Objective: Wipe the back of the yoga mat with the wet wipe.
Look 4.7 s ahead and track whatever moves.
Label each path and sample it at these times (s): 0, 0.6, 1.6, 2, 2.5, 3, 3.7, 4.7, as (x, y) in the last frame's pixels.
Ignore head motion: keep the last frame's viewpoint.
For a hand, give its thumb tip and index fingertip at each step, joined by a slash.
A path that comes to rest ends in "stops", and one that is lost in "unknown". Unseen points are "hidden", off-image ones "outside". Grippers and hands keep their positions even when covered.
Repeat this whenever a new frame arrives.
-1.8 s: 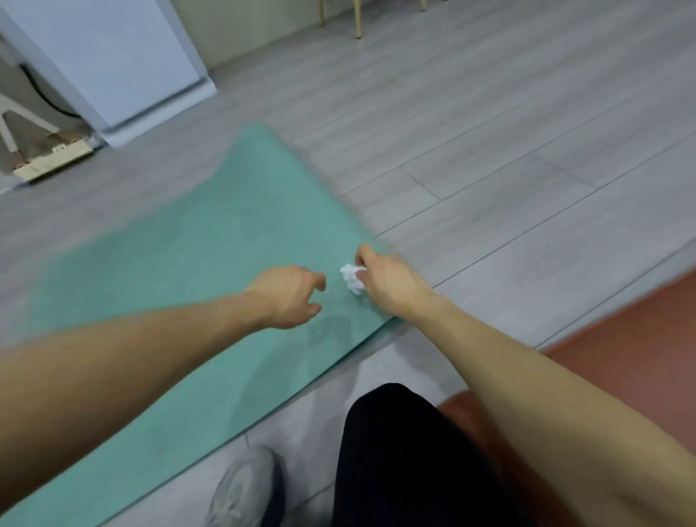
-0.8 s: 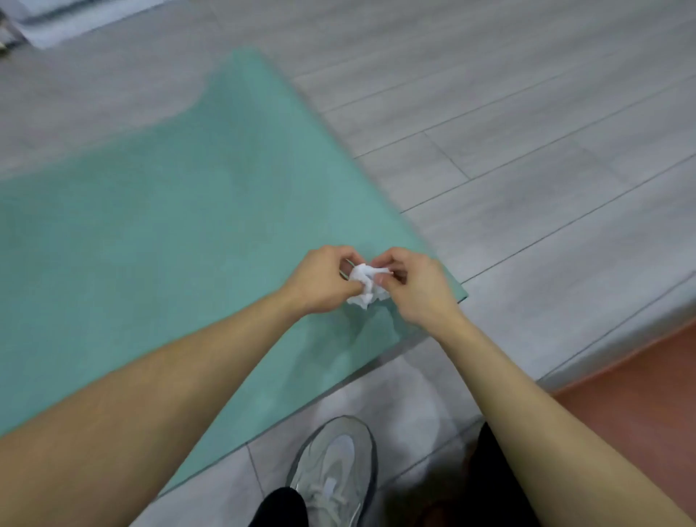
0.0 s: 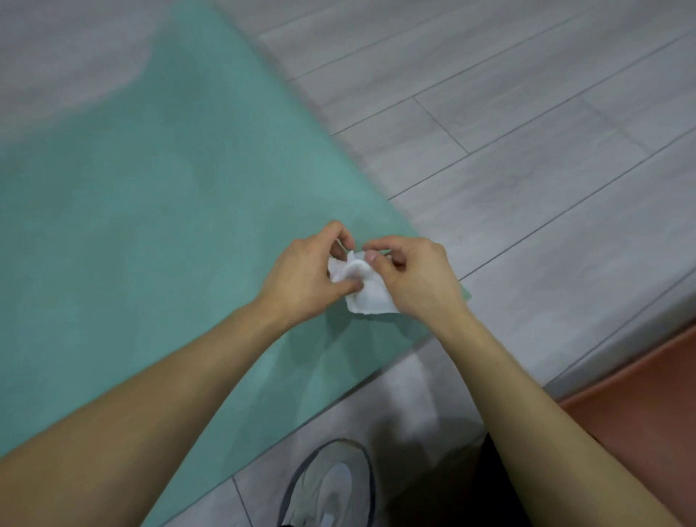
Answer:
white wet wipe: (365, 286) (360, 261) (319, 300) (310, 302) (311, 316) (375, 279) (353, 181) (323, 240)
left hand: (358, 282)/(348, 255) (338, 272)/(354, 259) (297, 354)/(291, 247) (297, 355)/(291, 247) (296, 355)/(290, 248) (297, 359)/(292, 251) (298, 347)/(281, 251) (275, 320)/(235, 243)
right hand: (369, 253)/(368, 245) (362, 244)/(366, 251) (358, 322)/(322, 306) (336, 320)/(302, 291) (343, 325)/(314, 320) (415, 287)/(377, 271) (356, 216)/(335, 191) (366, 270)/(329, 238)

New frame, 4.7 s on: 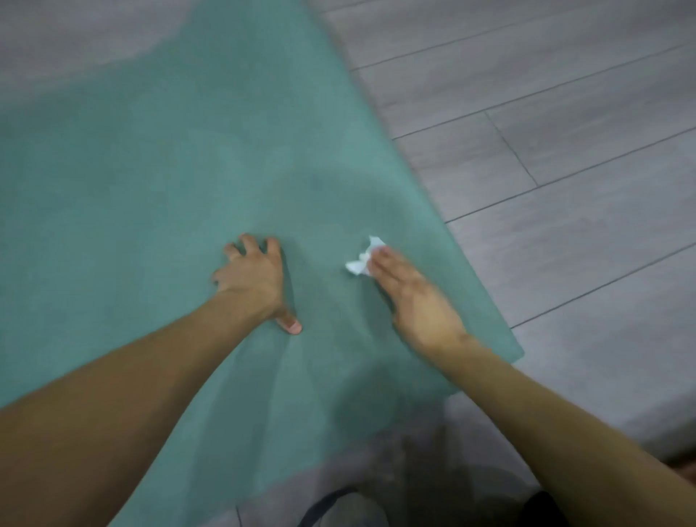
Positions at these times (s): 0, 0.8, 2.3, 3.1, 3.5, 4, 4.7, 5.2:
white wet wipe: (368, 259) (374, 207) (312, 197) (330, 132) (382, 175) (383, 147) (400, 213) (333, 220)
left hand: (303, 337)/(270, 244) (299, 315)/(268, 244) (303, 319)/(263, 238) (313, 333)/(274, 224) (312, 335)/(303, 209) (313, 335)/(304, 210) (312, 333)/(304, 210) (317, 332)/(281, 215)
right hand: (409, 299)/(374, 258) (412, 205)/(362, 180) (334, 218)/(297, 213) (381, 136)/(334, 136) (422, 169)/(377, 159) (402, 144)/(388, 149) (419, 216)/(403, 212) (356, 217)/(341, 213)

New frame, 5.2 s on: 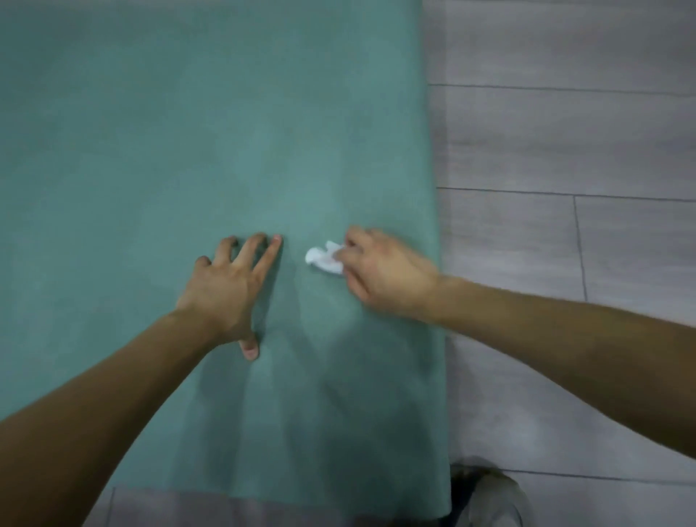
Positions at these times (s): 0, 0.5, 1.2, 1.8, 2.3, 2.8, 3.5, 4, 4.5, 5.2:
white wet wipe: (327, 258) (295, 264) (298, 327) (400, 225) (419, 256) (386, 211) (320, 152) (333, 116) (321, 130) (410, 146)
left hand: (258, 364)/(278, 229) (260, 363)/(275, 231) (259, 358)/(273, 235) (293, 263)/(297, 170) (298, 260)/(304, 161) (297, 261)/(298, 176) (295, 256)/(283, 156) (296, 256)/(285, 156) (299, 195)/(289, 144) (295, 205)/(320, 112)
right hand: (352, 266)/(341, 252) (312, 272)/(313, 269) (311, 333)/(309, 331) (417, 227)/(399, 216) (438, 269)/(421, 252) (405, 212)/(386, 198) (342, 167)/(332, 156) (332, 122)/(341, 116) (325, 145)/(327, 134) (419, 156)/(410, 147)

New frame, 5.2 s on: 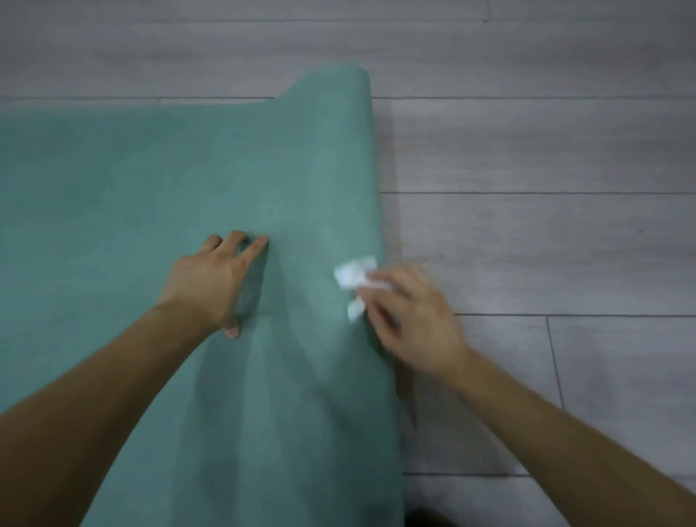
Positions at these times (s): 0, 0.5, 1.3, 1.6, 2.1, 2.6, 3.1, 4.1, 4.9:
white wet wipe: (359, 284) (346, 354) (293, 166) (269, 296) (262, 218) (306, 157) (357, 140) (351, 67) (324, 107)
left hand: (238, 341)/(263, 232) (236, 343)/(264, 234) (240, 340)/(253, 223) (242, 337)/(239, 213) (242, 339)/(245, 216) (244, 340)/(246, 218) (255, 258)/(282, 148) (256, 256)/(288, 145) (254, 252)/(286, 143)
right hand: (370, 295)/(359, 285) (369, 362)/(351, 355) (297, 169)/(299, 167) (273, 295)/(271, 290) (276, 218)/(267, 218) (310, 164)/(309, 157) (375, 142)/(359, 134) (354, 66)/(349, 67) (339, 125)/(325, 121)

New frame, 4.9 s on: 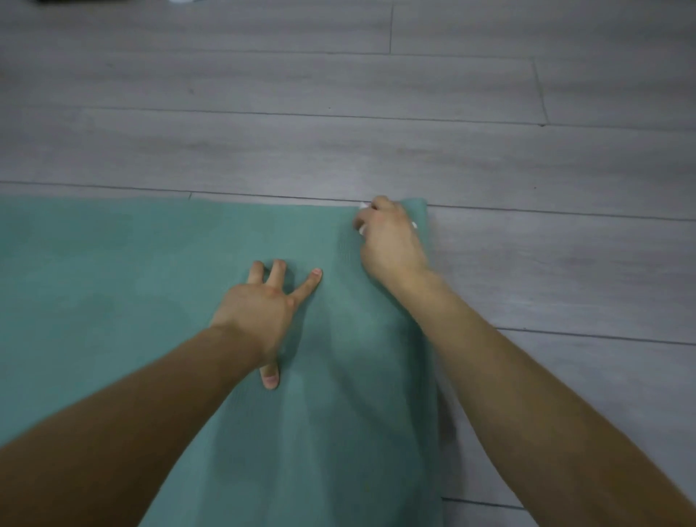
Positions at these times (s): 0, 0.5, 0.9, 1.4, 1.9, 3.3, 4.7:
green yoga mat: (163, 375) (163, 375) (163, 375) (163, 375) (163, 375) (163, 375) (147, 393)
white wet wipe: (367, 215) (394, 201) (416, 190) (368, 206) (296, 236) (380, 262) outside
left hand: (275, 387)/(323, 258) (276, 390)/(323, 259) (278, 390)/(325, 258) (274, 392)/(301, 257) (278, 391)/(298, 262) (279, 391)/(284, 278) outside/(418, 506)
right hand: (382, 236)/(366, 228) (345, 209)/(338, 205) (435, 207)/(425, 192) (394, 212)/(384, 209) (307, 243)/(312, 238) (407, 260)/(401, 261) outside

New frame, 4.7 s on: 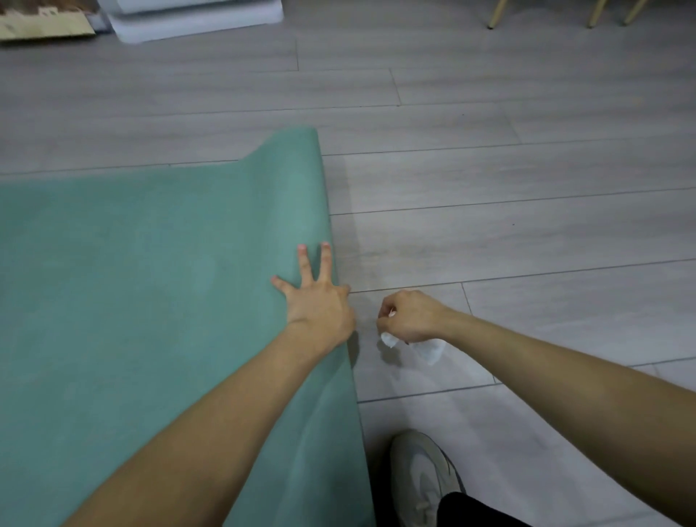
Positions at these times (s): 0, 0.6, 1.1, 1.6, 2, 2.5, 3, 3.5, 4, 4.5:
green yoga mat: (141, 342) (27, 344) outside hidden hidden (340, 355) (287, 293) (248, 344) (256, 505) outside
white wet wipe: (411, 344) (264, 360) hidden hidden hidden hidden hidden (338, 374) (412, 425) (432, 525)
left hand: (347, 306)/(341, 293) (220, 254)/(201, 190) outside unknown
right hand: (379, 323)/(382, 324) (183, 345)/(253, 354) unknown

